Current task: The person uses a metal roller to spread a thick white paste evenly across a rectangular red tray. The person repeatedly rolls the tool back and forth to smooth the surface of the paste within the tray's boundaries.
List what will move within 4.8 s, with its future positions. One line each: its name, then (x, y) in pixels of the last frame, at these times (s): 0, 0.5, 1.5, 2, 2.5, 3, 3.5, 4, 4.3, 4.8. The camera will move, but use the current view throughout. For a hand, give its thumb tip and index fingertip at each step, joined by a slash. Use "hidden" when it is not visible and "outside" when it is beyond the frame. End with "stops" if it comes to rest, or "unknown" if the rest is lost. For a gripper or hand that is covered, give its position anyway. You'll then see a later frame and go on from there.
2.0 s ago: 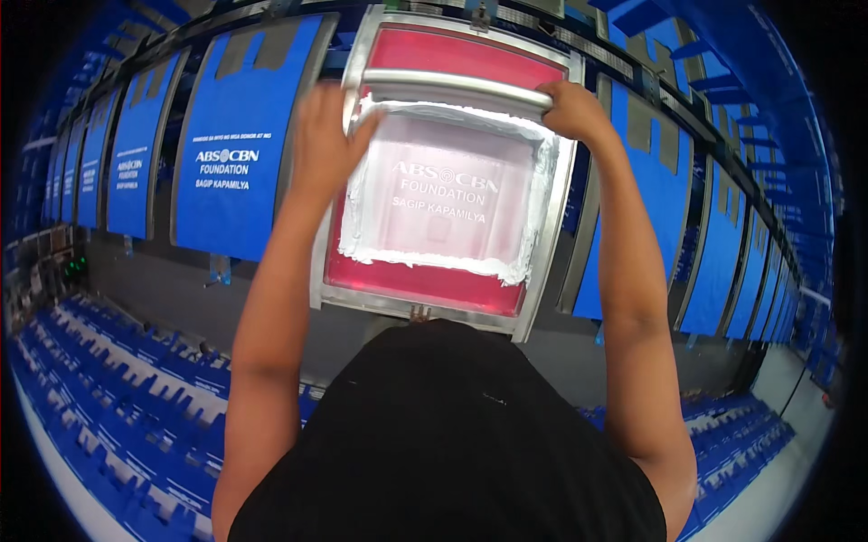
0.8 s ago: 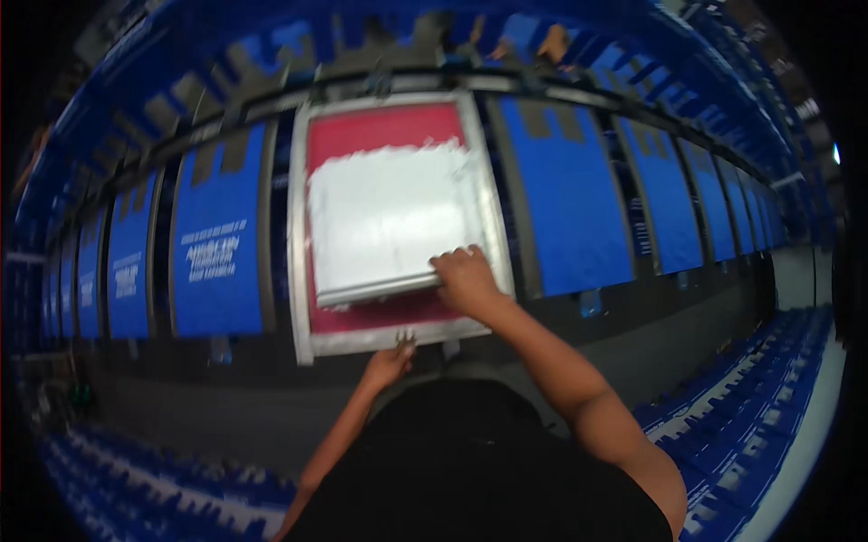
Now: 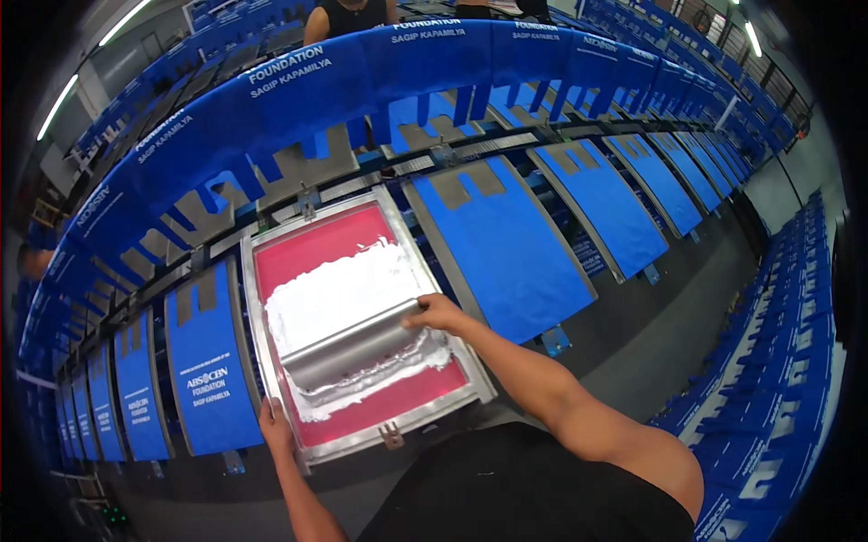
metal squeegee: (355, 344) (523, 290) (522, 274) (547, 306) (506, 243) (548, 310) (496, 223) (503, 247) (545, 302) (512, 258)
red printing screen with metal frame: (353, 320) (502, 263) (510, 267) (502, 257) stops
left hand: (273, 400)/(268, 396) (432, 342)/(419, 339) (450, 326)/(431, 328) (525, 325)/(516, 309) (472, 270)/(469, 252) (518, 347)/(512, 327) (471, 241)/(458, 236) (472, 269)/(465, 259) (504, 335)/(503, 316) (478, 281)/(464, 272)
right hand: (403, 324)/(415, 319) (573, 271)/(568, 263) (566, 255)/(560, 248) (592, 284)/(580, 275) (541, 229)/(532, 225) (593, 291)/(578, 286) (536, 209)/(524, 203) (544, 236)/(532, 230) (586, 278)/(571, 275) (559, 242)/(546, 239)

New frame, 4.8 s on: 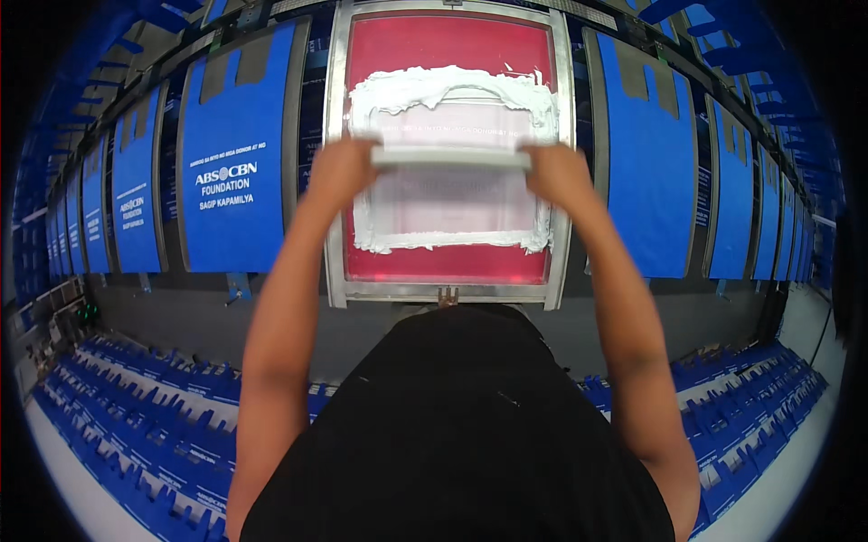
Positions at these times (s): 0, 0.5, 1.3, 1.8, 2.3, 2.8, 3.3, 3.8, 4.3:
metal squeegee: (450, 159) (452, 95) (441, 67) (459, 259) (457, 193) (512, 193) (622, 209) (619, 198) (618, 200)
red printing screen with metal frame: (450, 146) (450, 146) (451, 151) (455, 140) (452, 150) (490, 155) (621, 172) stops
left hand: (385, 171)/(376, 149) (397, 111)/(385, 93) (458, 314)/(456, 328) (462, 300)/(459, 316) (387, 256)/(377, 266) (367, 235)/(355, 220) (516, 223)/(503, 207) (517, 218)/(499, 207) (523, 214)/(504, 201)
right hand: (537, 174)/(523, 158) (533, 110)/(517, 94) (502, 75)/(480, 55) (502, 269)/(493, 249) (540, 214)/(541, 197) (591, 212)/(590, 195) (674, 230)/(674, 217) (674, 209)/(671, 195) (669, 218)/(666, 205)

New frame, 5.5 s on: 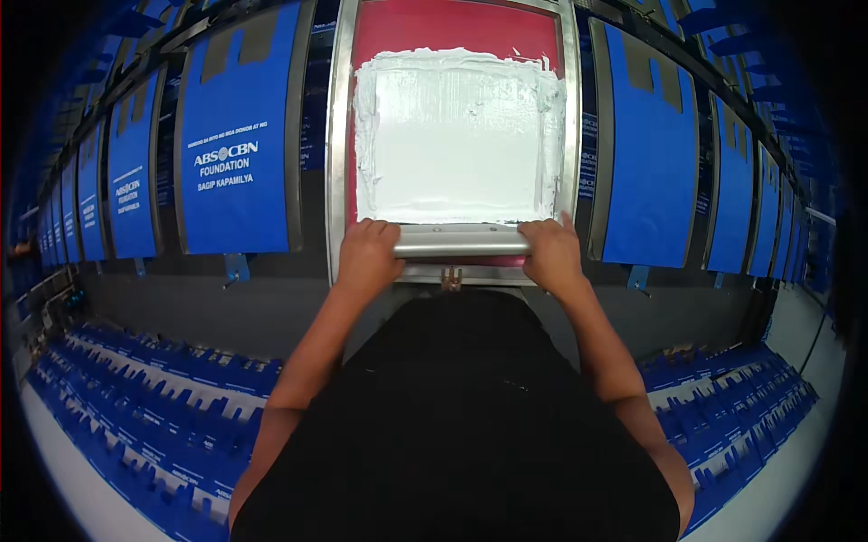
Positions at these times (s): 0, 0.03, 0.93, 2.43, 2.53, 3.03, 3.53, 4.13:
metal squeegee: (460, 241) (458, 241) (457, 212) (458, 65) (451, 45) (439, 48) (464, 250) (459, 171)
left hand: (390, 255)/(392, 234) (390, 255)/(393, 234) (384, 216)/(393, 198) (398, 75)/(380, 52) (391, 73)/(365, 50) (453, 294)/(453, 305) (460, 285)/(455, 303) (401, 239)/(389, 246)
right hand: (535, 250)/(523, 229) (536, 250)/(524, 231) (528, 209)/(517, 195) (538, 79)/(518, 61) (545, 65)/(523, 47) (501, 53)/(478, 33) (505, 260)/(487, 240) (530, 193)/(535, 174)

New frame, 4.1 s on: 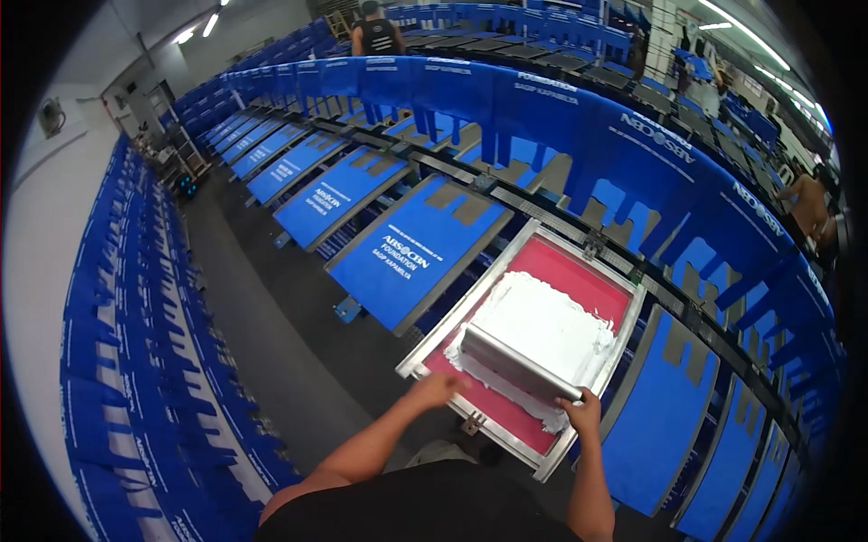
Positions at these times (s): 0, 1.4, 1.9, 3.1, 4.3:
metal squeegee: (522, 366) (638, 440) (635, 431) (635, 449) (635, 439)
red printing screen with metal frame: (534, 339) (639, 419) (634, 415) stops
left hand: (461, 384)/(447, 387) (564, 426)/(556, 420) (563, 412)/(554, 406) (603, 436)/(612, 427) (603, 429)/(611, 418)
right hand: (558, 400)/(568, 392) (673, 457)/(676, 446) (667, 451)/(670, 443) (666, 464)/(665, 455) (664, 457)/(661, 447)

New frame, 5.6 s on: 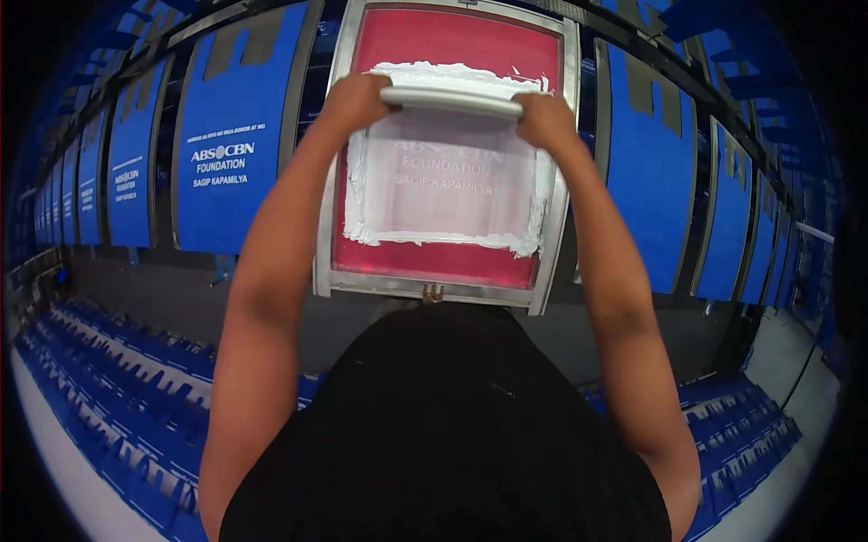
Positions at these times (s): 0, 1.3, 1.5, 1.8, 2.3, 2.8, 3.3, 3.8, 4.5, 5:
metal squeegee: (452, 103) (444, 260) (436, 224) (446, 187) (548, 201) (650, 236) (650, 223) (645, 229) (639, 220) (638, 231)
red printing screen with metal frame: (449, 146) (446, 144) (441, 147) (436, 164) (515, 174) (638, 209) (637, 203) stops
left hand: (393, 114)/(388, 95) (438, 302)/(433, 320) (433, 299)/(428, 313) (357, 245)/(346, 247) (396, 237)/(377, 222) (553, 238)/(527, 214) (576, 254)/(550, 237) (559, 258)/(535, 241) (543, 235)/(522, 219) (555, 238)/(532, 217)
right hand: (527, 128)/(515, 112) (482, 272)/(473, 251) (506, 241)/(506, 214) (521, 206)/(526, 189) (622, 230)/(622, 209) (701, 275)/(702, 260) (700, 247)/(697, 231) (691, 248)/(689, 232) (687, 244)/(683, 226) (684, 251)/(684, 233)

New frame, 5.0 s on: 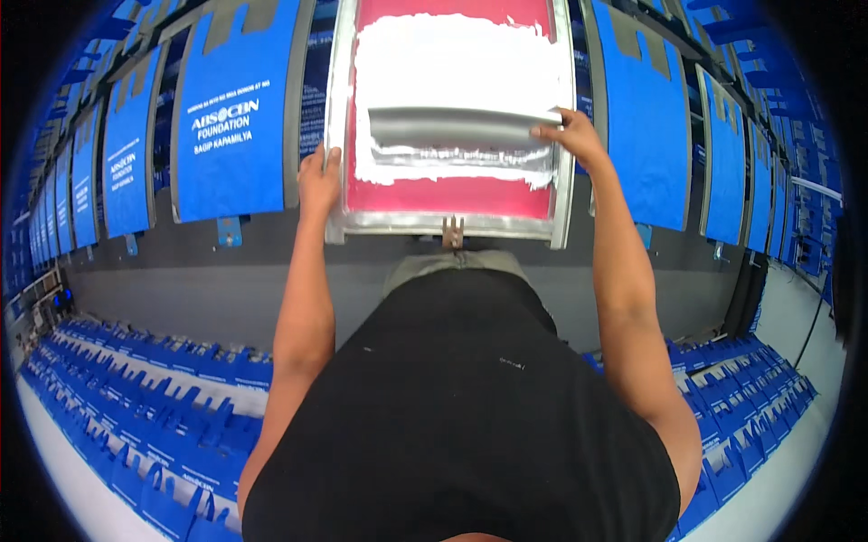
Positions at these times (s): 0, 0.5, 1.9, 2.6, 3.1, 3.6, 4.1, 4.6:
metal squeegee: (464, 127) (463, 76) (459, 187) (460, 172) (449, 4) (437, 14) (464, 190) (453, 135)
left hand: (340, 151)/(323, 141) (395, 78)/(391, 66) (382, 187)/(391, 160) (389, 174)/(397, 152) (392, 22)/(371, 0) (457, 247)/(455, 264) (459, 237)/(453, 258) (386, 186)/(374, 194)
right hand: (537, 135)/(542, 118) (548, 95)/(535, 82) (541, 178)/(521, 158) (533, 174)/(521, 159) (541, 19)/(519, 2) (497, 22)/(475, 7) (507, 201)/(490, 179) (531, 148)/(536, 136)

